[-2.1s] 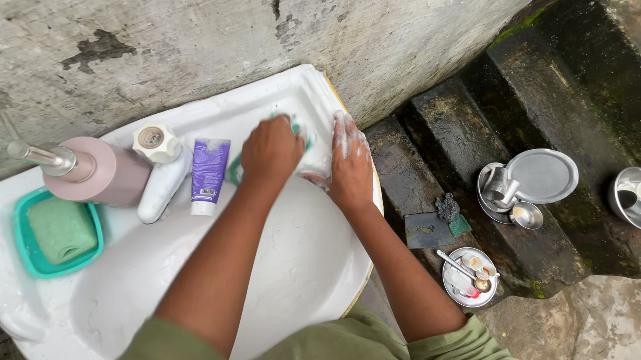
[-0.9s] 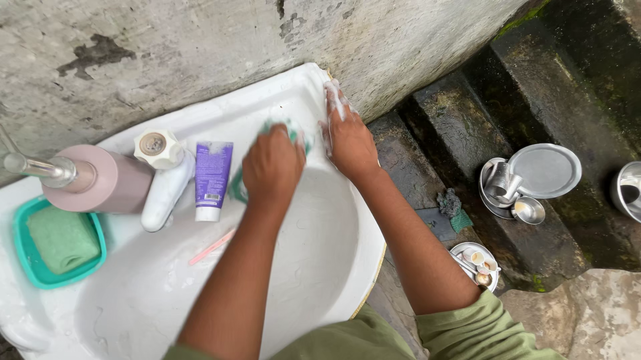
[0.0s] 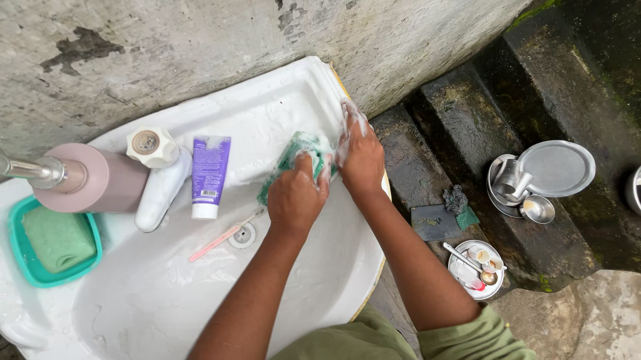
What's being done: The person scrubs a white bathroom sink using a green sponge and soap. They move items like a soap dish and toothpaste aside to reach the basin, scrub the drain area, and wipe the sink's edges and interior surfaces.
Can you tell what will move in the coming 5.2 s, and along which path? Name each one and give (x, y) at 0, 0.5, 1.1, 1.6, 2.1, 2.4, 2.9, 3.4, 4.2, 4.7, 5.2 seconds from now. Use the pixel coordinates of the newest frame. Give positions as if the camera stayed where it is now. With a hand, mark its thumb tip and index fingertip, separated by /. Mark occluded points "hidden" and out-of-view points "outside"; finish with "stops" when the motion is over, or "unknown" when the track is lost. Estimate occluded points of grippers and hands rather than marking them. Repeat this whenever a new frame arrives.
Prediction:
green scrub sponge: (295, 170) (283, 142) (282, 167) (277, 171) (279, 171) (277, 146) (274, 144) (269, 158) (279, 179) (287, 174) (288, 157)
left hand: (327, 168)/(308, 162) (311, 121)/(301, 120) (317, 150)/(301, 152) (312, 154)/(294, 155) (314, 159)/(297, 160) (311, 124)/(295, 126) (308, 125)/(291, 125) (303, 141)/(285, 144) (310, 161)/(291, 167) (315, 164)/(296, 170) (311, 138)/(295, 139)
right hand: (345, 133)/(347, 105) (342, 139)/(354, 110) (338, 138)/(354, 112) (334, 139)/(353, 112) (332, 137)/(352, 110) stops

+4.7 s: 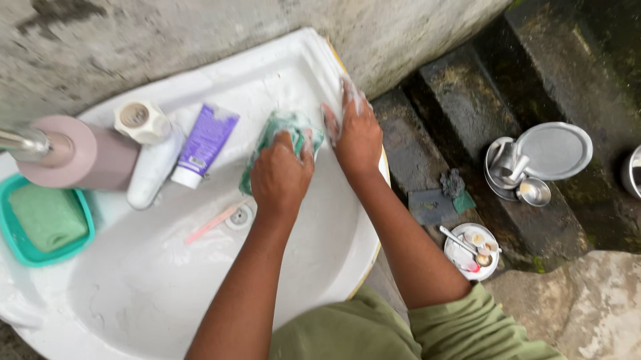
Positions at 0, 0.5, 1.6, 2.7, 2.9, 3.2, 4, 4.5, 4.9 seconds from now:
green scrub sponge: (281, 152) (283, 134) (269, 142) (275, 141) (274, 142) (277, 127) (286, 155) stops
left hand: (310, 140)/(291, 147) (306, 113)/(289, 115) (306, 130)/(287, 134) (302, 121)/(286, 125) (306, 125)/(290, 126) (311, 109)/(296, 112) (315, 133)/(299, 134) (316, 136)/(299, 137) (318, 135)/(302, 133)

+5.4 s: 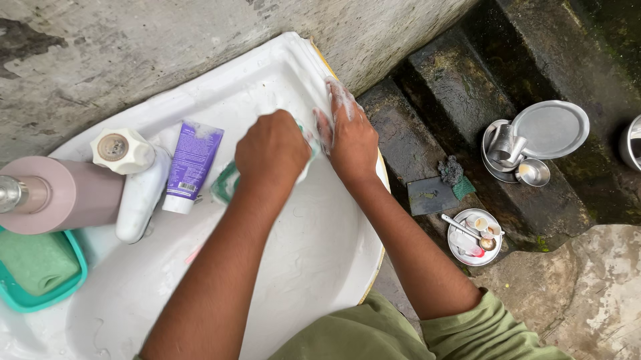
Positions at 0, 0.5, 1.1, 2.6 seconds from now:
green scrub sponge: (263, 163) (264, 136) (264, 142) (246, 216)
left hand: (300, 139)/(290, 138) (302, 122)/(287, 120) (308, 125)/(289, 124) (284, 211)/(273, 206)
right hand: (317, 111)/(332, 83) (319, 108)/(335, 80) (332, 102)/(336, 79) (322, 128)/(340, 91)

